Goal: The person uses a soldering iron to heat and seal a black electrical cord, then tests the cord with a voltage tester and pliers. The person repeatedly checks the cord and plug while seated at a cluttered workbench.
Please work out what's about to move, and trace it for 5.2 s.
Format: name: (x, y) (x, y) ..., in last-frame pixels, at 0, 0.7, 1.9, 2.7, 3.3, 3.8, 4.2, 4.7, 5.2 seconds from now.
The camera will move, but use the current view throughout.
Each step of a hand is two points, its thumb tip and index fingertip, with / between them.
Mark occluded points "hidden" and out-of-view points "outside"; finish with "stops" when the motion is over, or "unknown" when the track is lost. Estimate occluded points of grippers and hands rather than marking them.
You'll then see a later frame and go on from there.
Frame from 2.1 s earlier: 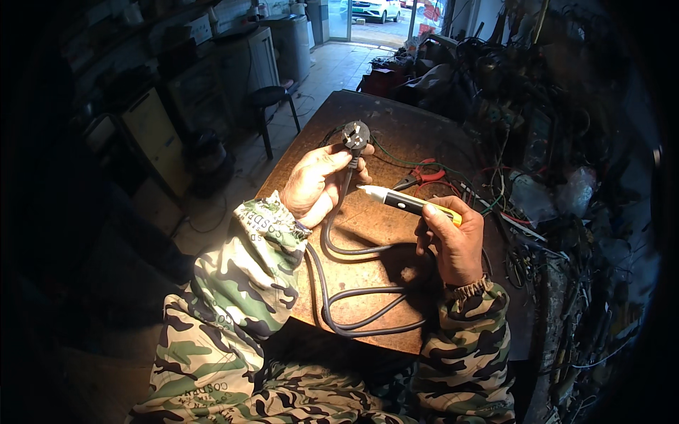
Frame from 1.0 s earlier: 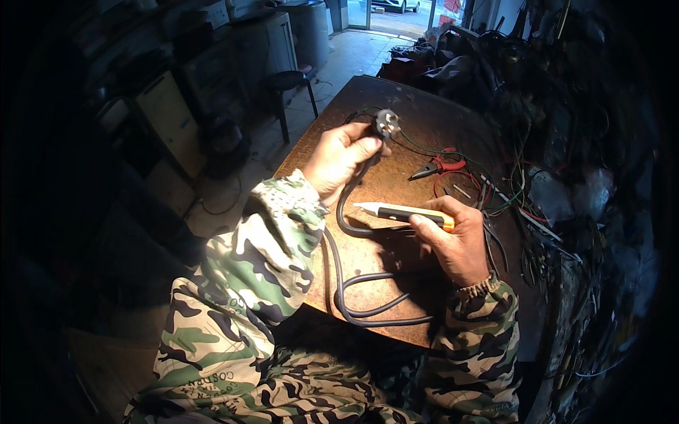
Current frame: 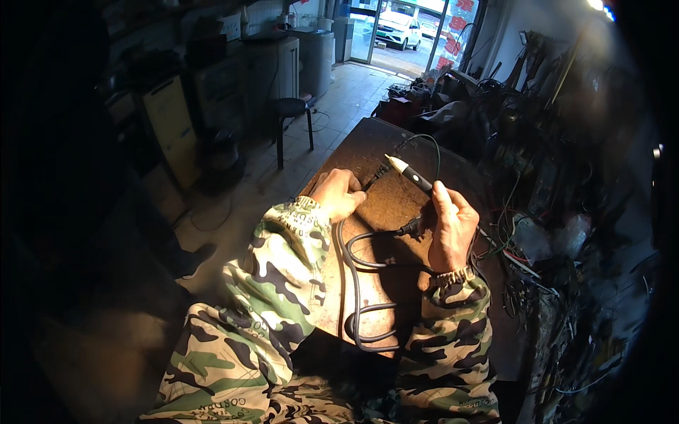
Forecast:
yellow and black voltage tester pen: (418, 180) (441, 183) (436, 189) (463, 201) (454, 201) (444, 206) (422, 211) (430, 209) (450, 202)
thin green wire lead: (438, 170) (460, 169) (460, 177) hidden hidden hidden hidden hidden (473, 177)
left hand: (363, 194)/(354, 192) (375, 196)/(370, 186) (366, 193)/(359, 185) (378, 195)/(371, 187) (382, 198)/(374, 191) (387, 201)/(379, 193) (380, 200)/(374, 191) (382, 200)/(373, 192) (386, 198)/(380, 192)
right hand: (438, 184)/(431, 186) (460, 195)/(455, 192) (446, 200)/(443, 197) (479, 218)/(477, 209) (458, 222)/(466, 211) (448, 229)/(457, 217) (429, 231)/(438, 219) (437, 230)/(445, 217) (455, 223)/(463, 212)

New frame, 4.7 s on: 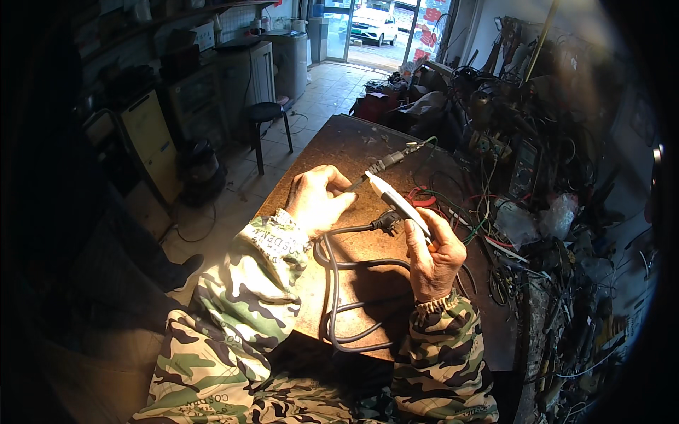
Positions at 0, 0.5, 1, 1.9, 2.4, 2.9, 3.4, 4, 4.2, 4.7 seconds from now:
yellow and black voltage tester pen: (400, 205) (421, 195) (421, 195) (429, 194) (407, 202) (401, 206) (394, 205) (381, 211) (401, 205) (391, 204)
thin green wire lead: hidden (442, 167) (444, 168) (445, 169) (437, 166) (440, 172) (433, 176) (431, 178) (436, 181) (440, 181)
left hand: (351, 199)/(342, 191) (355, 197)/(349, 191) (355, 192)/(350, 186) (356, 193)/(352, 188) (353, 192)/(347, 188) (359, 196)/(353, 190) (350, 192)/(346, 185) (347, 189)/(342, 182) (356, 188)/(349, 184) (350, 179)/(349, 182)
right hand: (408, 225)/(417, 211) (427, 217)/(436, 205) (426, 216)/(436, 205) (435, 215)/(441, 203) (411, 221)/(422, 208) (410, 227)/(418, 213) (411, 220)/(405, 223) (397, 224)/(397, 222) (412, 220)/(412, 216) (404, 224)/(397, 220)

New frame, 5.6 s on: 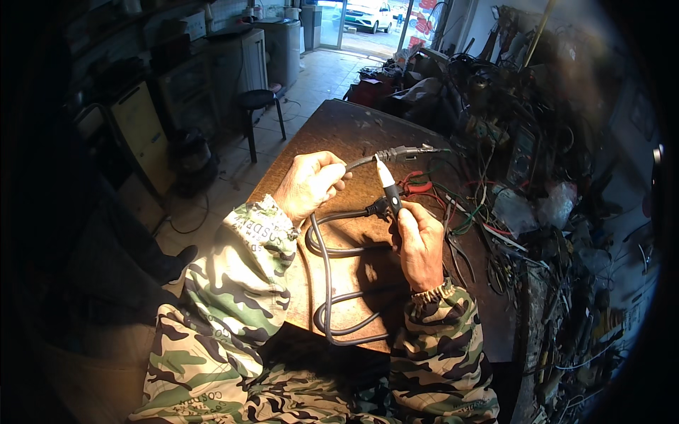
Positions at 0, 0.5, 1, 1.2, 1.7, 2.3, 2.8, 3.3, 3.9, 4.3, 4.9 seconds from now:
yellow and black voltage tester pen: (392, 195) (399, 194) (411, 194) (410, 192) (408, 190) (420, 191) (427, 189) (427, 189) (418, 190) (416, 189) (399, 227)
thin green wire lead: (446, 182) (452, 185) (454, 189) (453, 187) (452, 188) (459, 191) (460, 191) (460, 192) (458, 191) (459, 192) (452, 198)
left hand: (343, 165)/(346, 177) (351, 166)/(354, 178) (350, 168)/(352, 173) (347, 169)/(351, 167) (345, 170)/(348, 162) (347, 169)/(350, 161) (347, 168)/(350, 159) (348, 169)/(352, 160) (347, 169)/(350, 160) (347, 168)/(352, 159) (344, 164)/(336, 156)
right hand: (402, 211)/(391, 208) (407, 212)/(400, 207) (415, 212)/(415, 203) (415, 211)/(417, 201) (408, 211)/(415, 198) (418, 210)/(427, 197) (426, 207)/(433, 195) (423, 208)/(430, 197) (416, 209)/(423, 199) (415, 211)/(421, 199) (404, 218)/(415, 214)

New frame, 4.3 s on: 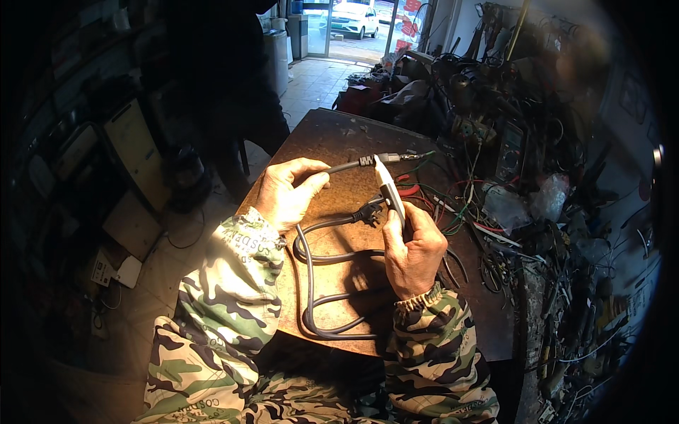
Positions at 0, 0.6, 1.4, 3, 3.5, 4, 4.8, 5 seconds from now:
yellow and black voltage tester pen: (392, 193) (376, 231) (375, 238) stops
thin green wire lead: (439, 192) (435, 199) (451, 191) (456, 215) stops
left hand: (325, 177)/(329, 168) (322, 173)/(315, 166) (326, 175)/(321, 173) (322, 179)/(318, 176) stops
right hand: (394, 214)/(400, 202) (385, 222)/(397, 217) (472, 161)/(480, 167) (471, 166)/(471, 168) stops

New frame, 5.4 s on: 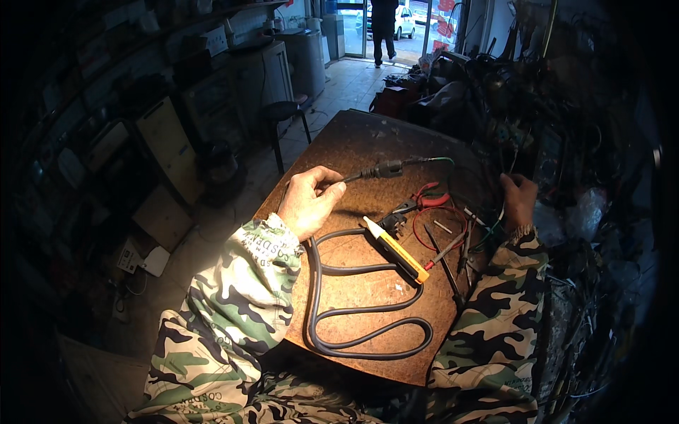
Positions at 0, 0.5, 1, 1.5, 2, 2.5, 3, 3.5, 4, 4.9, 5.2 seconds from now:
yellow and black voltage tester pen: (396, 250) (396, 250) (396, 250) (396, 250) (396, 250) (396, 250) (396, 250) (396, 250) (396, 250) (398, 252) (432, 226)
left hand: (345, 186)/(340, 180) (342, 187)/(340, 182) (345, 187)/(343, 183) (350, 186)/(347, 182) (353, 189)/(350, 185) (352, 188)/(348, 185) (348, 190)/(347, 188) (349, 191)/(346, 188) (352, 192)/(351, 189) (365, 198)/(368, 203) (360, 198)/(359, 192)
right hand: (505, 174)/(506, 176) (503, 173)/(504, 176) (502, 173)/(503, 175) (505, 172)/(505, 176) (506, 174)/(507, 176) (505, 172)/(505, 174) (502, 172)/(503, 175) (505, 174)/(505, 177) (504, 175)/(505, 178) (404, 263)/(419, 255) (436, 247)/(443, 237)

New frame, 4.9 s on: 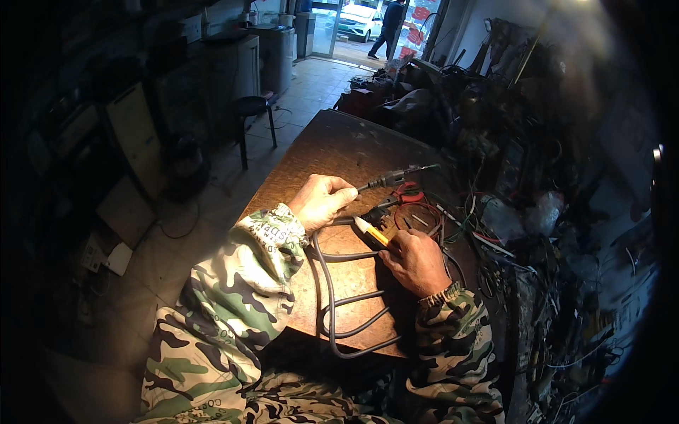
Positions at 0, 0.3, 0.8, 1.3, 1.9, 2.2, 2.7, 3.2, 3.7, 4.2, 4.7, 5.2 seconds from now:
black power cord: (331, 258) (328, 258) (328, 256) (329, 257) (330, 257) (329, 257) (330, 257) (329, 256) (329, 257) (326, 257) (310, 257) (319, 261)
yellow and black voltage tester pen: (384, 242) (420, 217) (413, 213) (425, 211) (413, 213) (405, 214) (413, 215) (417, 213) (423, 211) (398, 222) (361, 255) (370, 267)
thin green wire lead: (463, 217) (463, 217) (463, 217) (463, 217) (463, 217) (463, 217) (463, 217) (463, 217) (463, 217) (463, 217) (463, 217) (437, 203)
left hand: (356, 193)/(355, 197) (350, 192)/(348, 188) (355, 197)/(353, 189) (355, 196)/(353, 188) (357, 195)/(354, 188) (357, 195)/(354, 189) (356, 196)/(354, 189) (356, 195)/(354, 189) (356, 195)/(354, 188) (347, 188)/(343, 186) (324, 182)/(320, 180) (328, 186)/(326, 183)
right hand: (388, 253)/(400, 246) (422, 236)/(426, 227) (419, 231)/(424, 221) (429, 229)/(434, 219) (417, 234)/(427, 221) (409, 238)/(420, 222) (415, 237)/(425, 221) (420, 233)/(430, 222) (425, 233)/(434, 220) (406, 243)/(414, 230) (392, 249)/(403, 246) (465, 163)/(475, 163)

